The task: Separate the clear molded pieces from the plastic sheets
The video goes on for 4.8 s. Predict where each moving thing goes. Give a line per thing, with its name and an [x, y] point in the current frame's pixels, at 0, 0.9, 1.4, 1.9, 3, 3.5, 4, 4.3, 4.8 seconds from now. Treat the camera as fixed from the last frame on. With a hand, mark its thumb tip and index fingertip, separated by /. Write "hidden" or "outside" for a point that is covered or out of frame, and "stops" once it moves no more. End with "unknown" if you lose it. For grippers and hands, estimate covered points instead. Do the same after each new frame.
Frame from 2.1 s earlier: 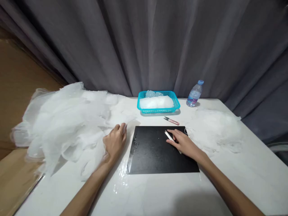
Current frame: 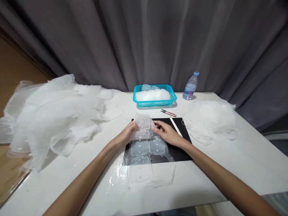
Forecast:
white flat stick tool: [176, 127] [176, 125] [175, 125] [176, 116] [172, 125] [174, 136] [172, 139] stops
clear molded plastic sheet: [148, 152] [150, 159] [149, 161] [152, 159] [151, 162] [151, 162] [152, 163] stops
right hand: [152, 129]/[151, 124] [163, 123]/[163, 122] [175, 128]/[178, 125] [175, 118]/[179, 125] [168, 120]/[166, 130] [162, 135]/[160, 135] [161, 136]/[160, 137] stops

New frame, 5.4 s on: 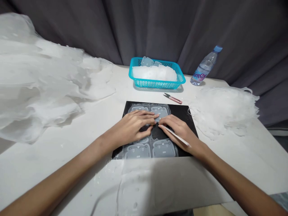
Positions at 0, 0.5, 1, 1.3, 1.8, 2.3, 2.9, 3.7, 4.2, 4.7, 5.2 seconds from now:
white flat stick tool: [176, 136] [178, 134] [177, 134] [176, 134] [182, 133] [169, 124] [176, 128] [170, 128] [173, 127] [170, 125] [172, 129]
left hand: [152, 127]/[157, 124] [151, 127]/[156, 125] [152, 127]/[157, 124] [152, 127]/[156, 124] [152, 128]/[155, 126] [157, 116]/[154, 107] [158, 119]/[154, 118] [161, 122]/[156, 124] [158, 120]/[155, 121] [160, 119]/[158, 123] [160, 122]/[151, 126]
right hand: [161, 127]/[158, 128] [164, 128]/[161, 129] [163, 127]/[160, 129] [162, 127]/[158, 129] [167, 122]/[165, 124] [166, 118]/[167, 108] [162, 121]/[163, 119] [161, 124]/[165, 128] stops

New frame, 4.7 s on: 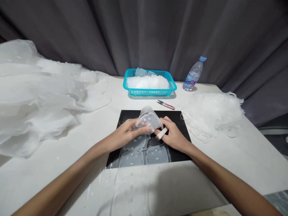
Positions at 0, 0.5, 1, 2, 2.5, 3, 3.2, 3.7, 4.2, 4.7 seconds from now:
white flat stick tool: [163, 132] [165, 136] [160, 136] [174, 124] [173, 138] [166, 134] [159, 138] [164, 128] [150, 166] [171, 147]
clear molded plastic sheet: [144, 162] [144, 162] [144, 163] [142, 131] [141, 134] [137, 138] [137, 138] [140, 140] [141, 143] [152, 154]
left hand: [152, 127]/[152, 131] [152, 130]/[145, 134] [152, 130]/[150, 129] [129, 114]/[119, 124] unknown
right hand: [156, 130]/[158, 133] [155, 131]/[159, 133] [155, 129]/[159, 132] [167, 116]/[171, 115] [174, 136]/[177, 135] [159, 132]/[166, 130] [158, 138]/[159, 133] [166, 125]/[166, 129] [150, 156]/[146, 158] [170, 145]/[176, 147]

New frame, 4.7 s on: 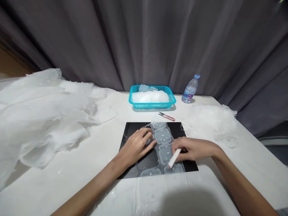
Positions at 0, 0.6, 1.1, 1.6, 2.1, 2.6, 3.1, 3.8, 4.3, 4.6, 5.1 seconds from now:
white flat stick tool: [175, 157] [187, 130] [180, 136] [178, 137] [180, 136] [179, 137] [179, 137] [177, 139] [183, 143] [180, 137] [184, 141]
clear molded square piece: [159, 125] [163, 126] [164, 126] [163, 126] [165, 126] [164, 125] [165, 126] [164, 126] [163, 125] [161, 125] [159, 128]
left hand: [155, 141]/[153, 139] [167, 149]/[165, 129] [165, 143]/[163, 128] [165, 144]/[162, 126] [165, 144]/[162, 126] [165, 143]/[161, 126] [166, 143]/[162, 126] [165, 143]/[162, 126] [163, 135]/[157, 120] [164, 135]/[157, 120] [164, 124]/[160, 125]
right hand: [173, 156]/[179, 158] [175, 125]/[171, 131] [168, 133]/[167, 133] [166, 134]/[165, 135] [169, 133]/[168, 135] [167, 134]/[166, 135] [167, 134]/[166, 135] [166, 134]/[163, 132] [167, 131]/[164, 130] [168, 129]/[164, 127] [168, 134]/[161, 129]

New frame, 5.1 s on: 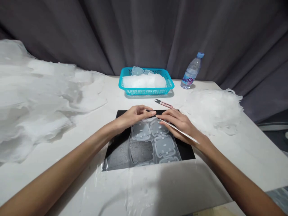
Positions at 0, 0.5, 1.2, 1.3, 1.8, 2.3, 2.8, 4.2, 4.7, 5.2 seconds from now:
white flat stick tool: [179, 131] [183, 130] [175, 123] [175, 123] [174, 132] [182, 125] [178, 125] [184, 135] [174, 142] [173, 144]
clear molded square piece: [152, 118] [153, 109] [151, 110] [151, 110] [151, 112] [150, 116] stops
left hand: [157, 113]/[153, 114] [156, 111]/[157, 115] [156, 115]/[156, 109] [156, 118]/[155, 111] [160, 122]/[157, 123] [159, 120]/[153, 124] [159, 118]/[158, 121] [155, 117]/[158, 124] [156, 117]/[160, 123] [158, 118]/[160, 125]
right hand: [162, 123]/[154, 118] [165, 122]/[154, 119] [159, 120]/[159, 119] [158, 121]/[158, 122] [160, 122]/[161, 123] [162, 123]/[160, 119] [161, 122]/[161, 121] [169, 116]/[169, 118] [160, 125]/[161, 127] [160, 126]/[162, 130]

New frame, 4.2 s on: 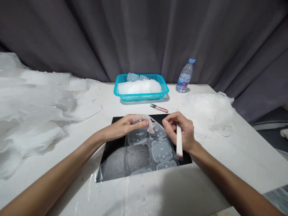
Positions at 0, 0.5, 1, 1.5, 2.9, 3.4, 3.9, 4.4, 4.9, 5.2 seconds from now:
white flat stick tool: [179, 140] [169, 148] [168, 150] [161, 149] [193, 101] [161, 149] [165, 129] [169, 116] [160, 135] [164, 134]
clear molded square piece: [144, 122] [145, 121] [145, 121] [147, 123] [141, 121] [148, 128] [151, 134] [150, 135] [146, 128] [147, 127]
left hand: [150, 123]/[154, 130] [151, 123]/[156, 129] [152, 124]/[155, 131] [155, 119]/[153, 126] [146, 124]/[148, 118] [153, 116]/[154, 123] [157, 130]/[159, 121] [156, 130]/[150, 127] [153, 121]/[148, 120] [153, 119]/[147, 119]
right hand: [164, 121]/[164, 124] [155, 131]/[157, 133] [155, 132]/[157, 136] [156, 132]/[151, 134] [184, 101]/[183, 104] [153, 130]/[153, 130] [152, 124]/[155, 124] [166, 115]/[165, 118] [153, 133]/[150, 118] [152, 132]/[151, 115]

